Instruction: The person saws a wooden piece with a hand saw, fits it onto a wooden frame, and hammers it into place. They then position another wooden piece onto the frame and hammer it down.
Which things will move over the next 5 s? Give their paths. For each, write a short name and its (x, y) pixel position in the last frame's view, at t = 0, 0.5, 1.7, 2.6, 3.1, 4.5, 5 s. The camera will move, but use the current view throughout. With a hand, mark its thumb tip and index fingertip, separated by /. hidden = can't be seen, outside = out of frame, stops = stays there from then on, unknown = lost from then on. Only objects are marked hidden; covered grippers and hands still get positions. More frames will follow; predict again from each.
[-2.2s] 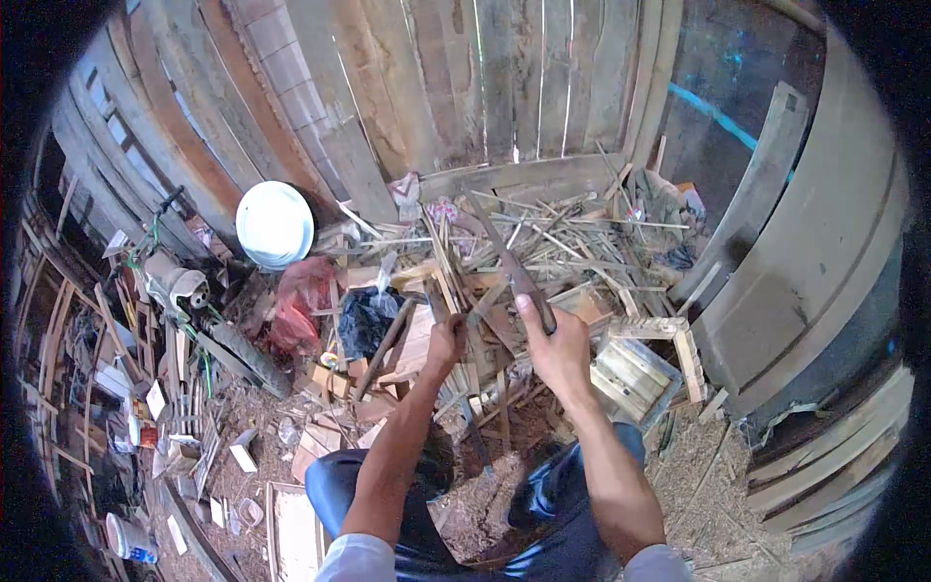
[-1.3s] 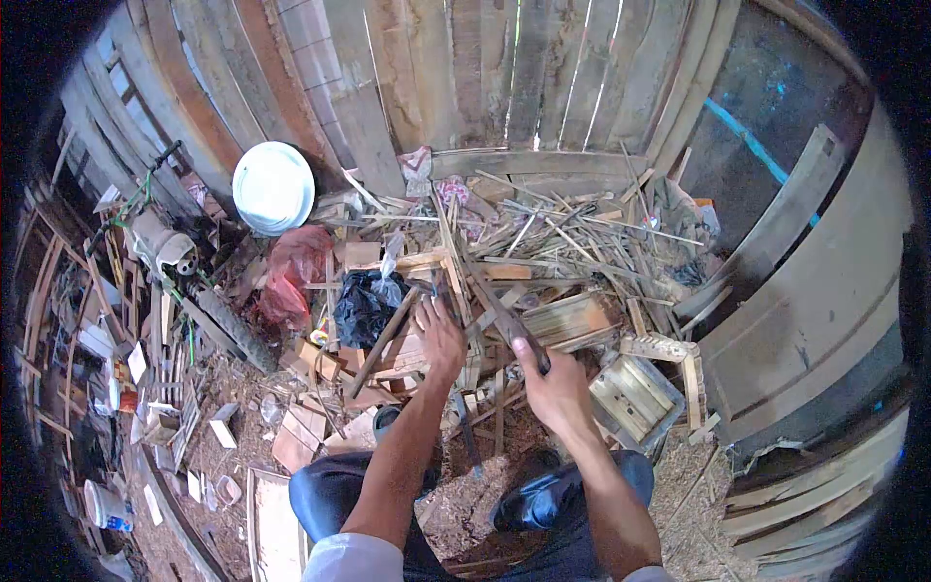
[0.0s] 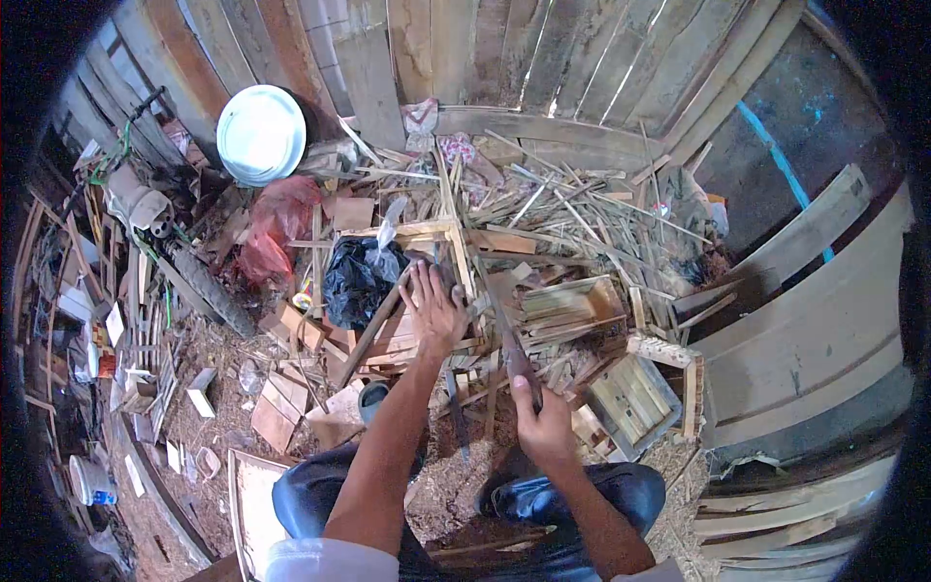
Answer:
hand saw with brown handle: (503, 329) (493, 338) (497, 332) (504, 376) (490, 317) (489, 304) (508, 377)
right hand: (518, 377)/(521, 392) (506, 389)/(504, 398) (500, 377)/(506, 393) (510, 414)/(504, 423) (498, 359)/(499, 364) (494, 352)/(493, 360) (511, 414)/(514, 417)

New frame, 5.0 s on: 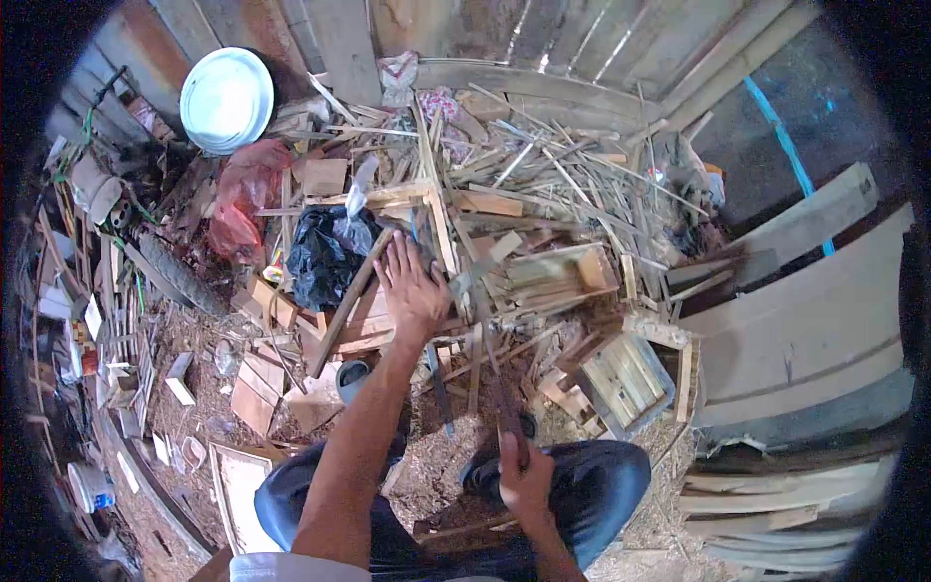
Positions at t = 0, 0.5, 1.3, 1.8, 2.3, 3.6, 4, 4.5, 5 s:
hand saw with brown handle: (496, 368) (473, 272) (488, 332) (487, 335) (475, 280) (472, 274) (475, 287) (498, 376) (471, 278)
right hand: (501, 413)/(503, 411) (481, 328)/(483, 338) (504, 391)/(499, 393) (496, 386)/(498, 383) (487, 336)/(487, 351) (479, 336)/(480, 350) (472, 334)/(473, 350) (505, 416)/(502, 424) (471, 347)/(479, 345)

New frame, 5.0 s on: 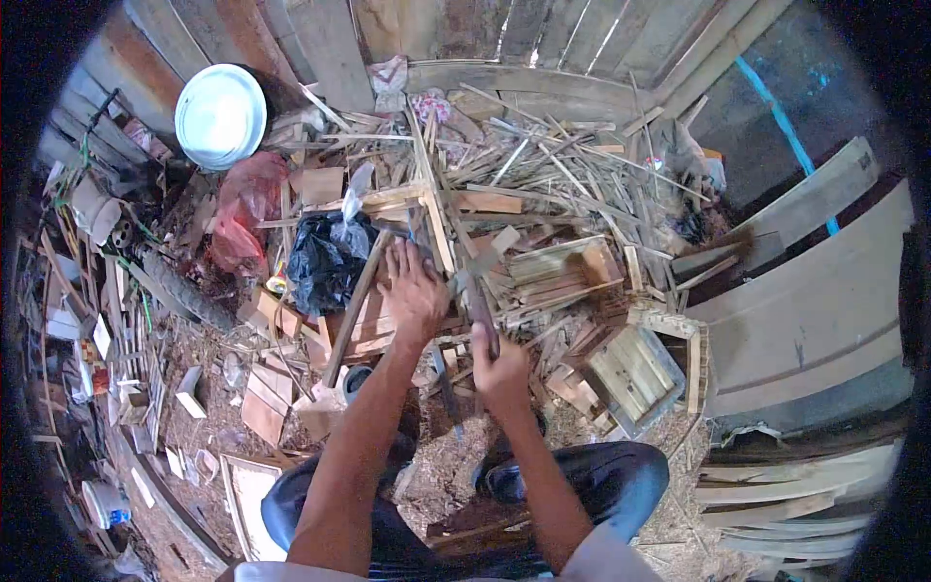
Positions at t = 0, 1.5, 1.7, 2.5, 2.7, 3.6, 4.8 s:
hand saw with brown handle: (468, 276) (491, 335) (477, 299) (482, 292) (488, 322) (467, 238) (499, 351)
left hand: (428, 266)/(407, 243) (432, 263)/(410, 242) (431, 262)/(408, 239) (428, 267)/(406, 242) (443, 272)/(409, 240) (463, 298)/(458, 269) (458, 291)/(447, 277)
right hand: (472, 346)/(480, 344) (500, 392)/(502, 380) (484, 350)/(491, 361) (490, 345)/(490, 363) (491, 372)/(496, 393) (496, 303)/(490, 334) (510, 394)/(510, 380)

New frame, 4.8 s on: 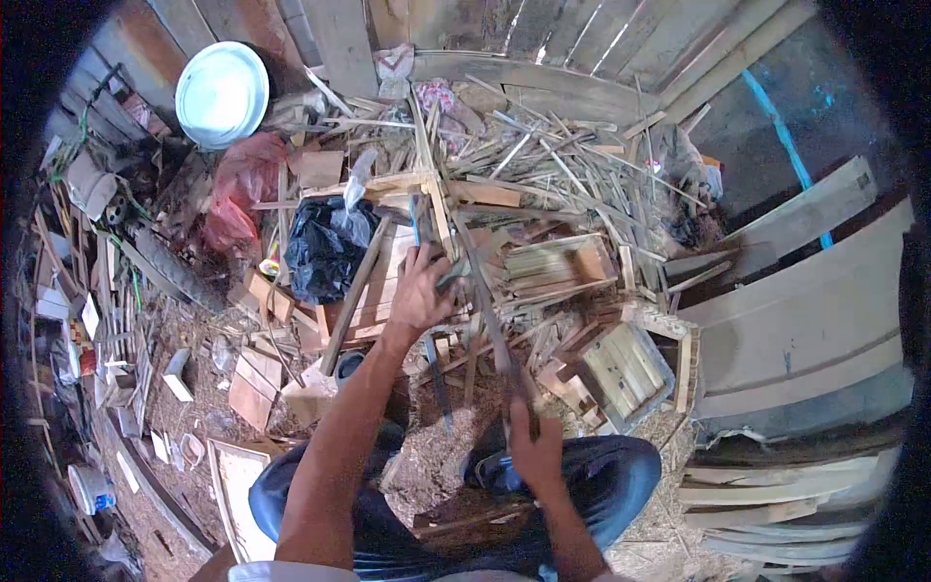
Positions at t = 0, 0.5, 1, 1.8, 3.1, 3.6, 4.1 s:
hand saw with brown handle: (499, 342) (478, 289) (492, 305) (490, 344) hidden hidden (607, 396)
short flat wooden strip: (452, 272) (452, 275) (454, 275) (471, 380) (668, 334) (677, 340) (663, 329)
left hand: (458, 281)/(448, 266) (459, 280)/(448, 269) (457, 282)/(445, 266) (496, 345)/(490, 300) (648, 307)/(644, 299) (673, 339)/(678, 327) (645, 314)/(635, 304)
right hand: (509, 385)/(508, 371) (486, 344)/(496, 335) (510, 347)/(512, 369) (486, 341)/(482, 334) (691, 361)/(694, 342) (693, 340)/(695, 328) (686, 349)/(686, 338)

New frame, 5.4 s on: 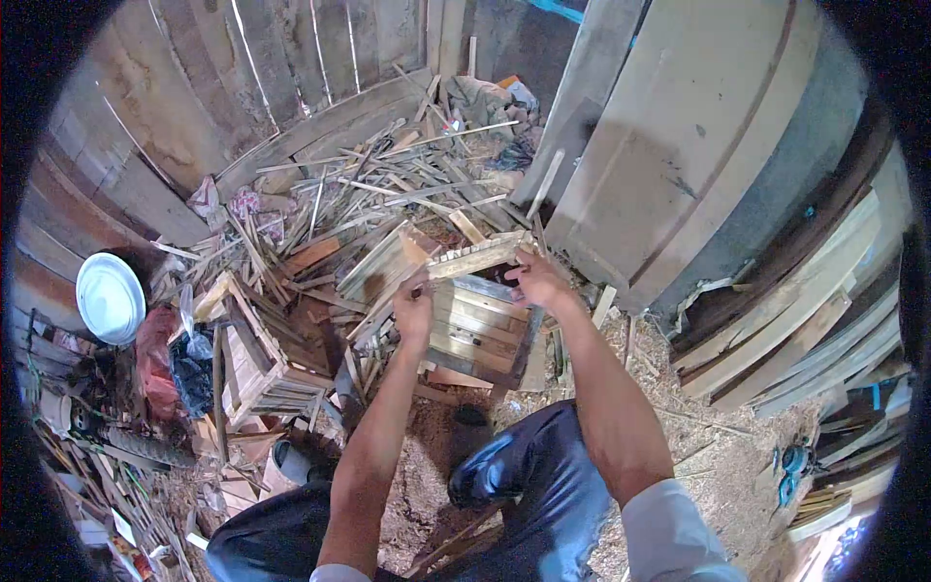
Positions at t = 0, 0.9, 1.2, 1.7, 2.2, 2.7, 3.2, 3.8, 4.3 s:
right hand: (522, 275)/(517, 246) (510, 292)/(521, 250) (509, 290)/(519, 250) (521, 290)/(520, 253) (520, 287)/(520, 248) (519, 290)/(521, 247) (519, 290)/(519, 248) (507, 294)/(517, 248) (520, 291)/(522, 247)

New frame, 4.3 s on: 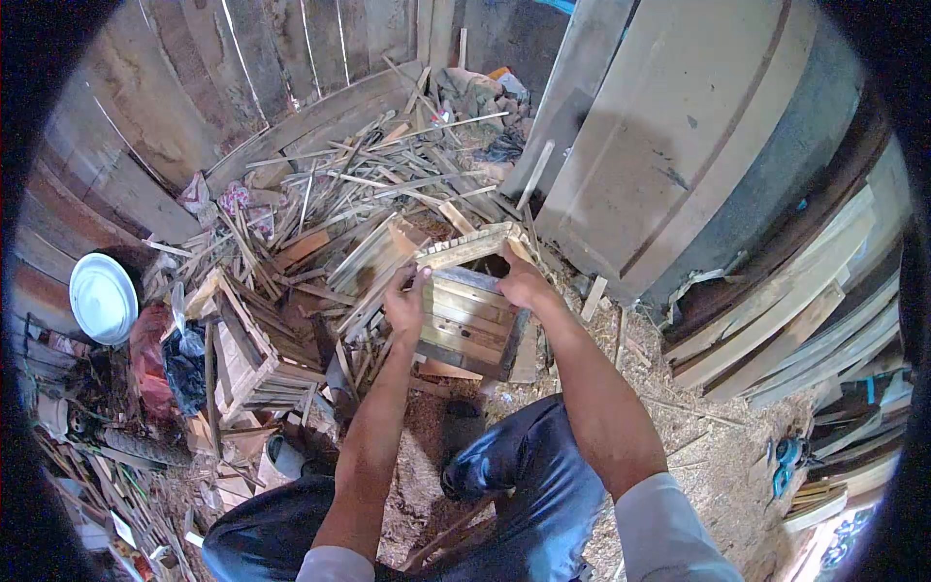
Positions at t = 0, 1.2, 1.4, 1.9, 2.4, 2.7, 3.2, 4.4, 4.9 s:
short flat wooden strip: (463, 252) (461, 254) (462, 255) (462, 255) (463, 255) (462, 255) (462, 254) (461, 301) (459, 303)
house-shaped slatted wooden frame: (468, 311) (468, 311) (468, 311) (468, 311) (468, 311) (468, 311) (468, 311) (481, 352) (475, 360)
left hand: (426, 269)/(421, 270) (410, 268)/(413, 263) (414, 274)/(411, 265) (425, 276)/(416, 263) (425, 275)/(417, 269) (425, 274)/(417, 269) (425, 272)/(416, 265) (440, 331)/(426, 329) (432, 326)/(412, 311)
right hand: (509, 282)/(511, 238) (526, 241)/(532, 222) (525, 255)/(529, 226) (521, 269)/(510, 233) (521, 270)/(505, 237) (518, 270)/(509, 235) (524, 268)/(508, 230) (550, 290)/(534, 276) (526, 300)/(510, 273)

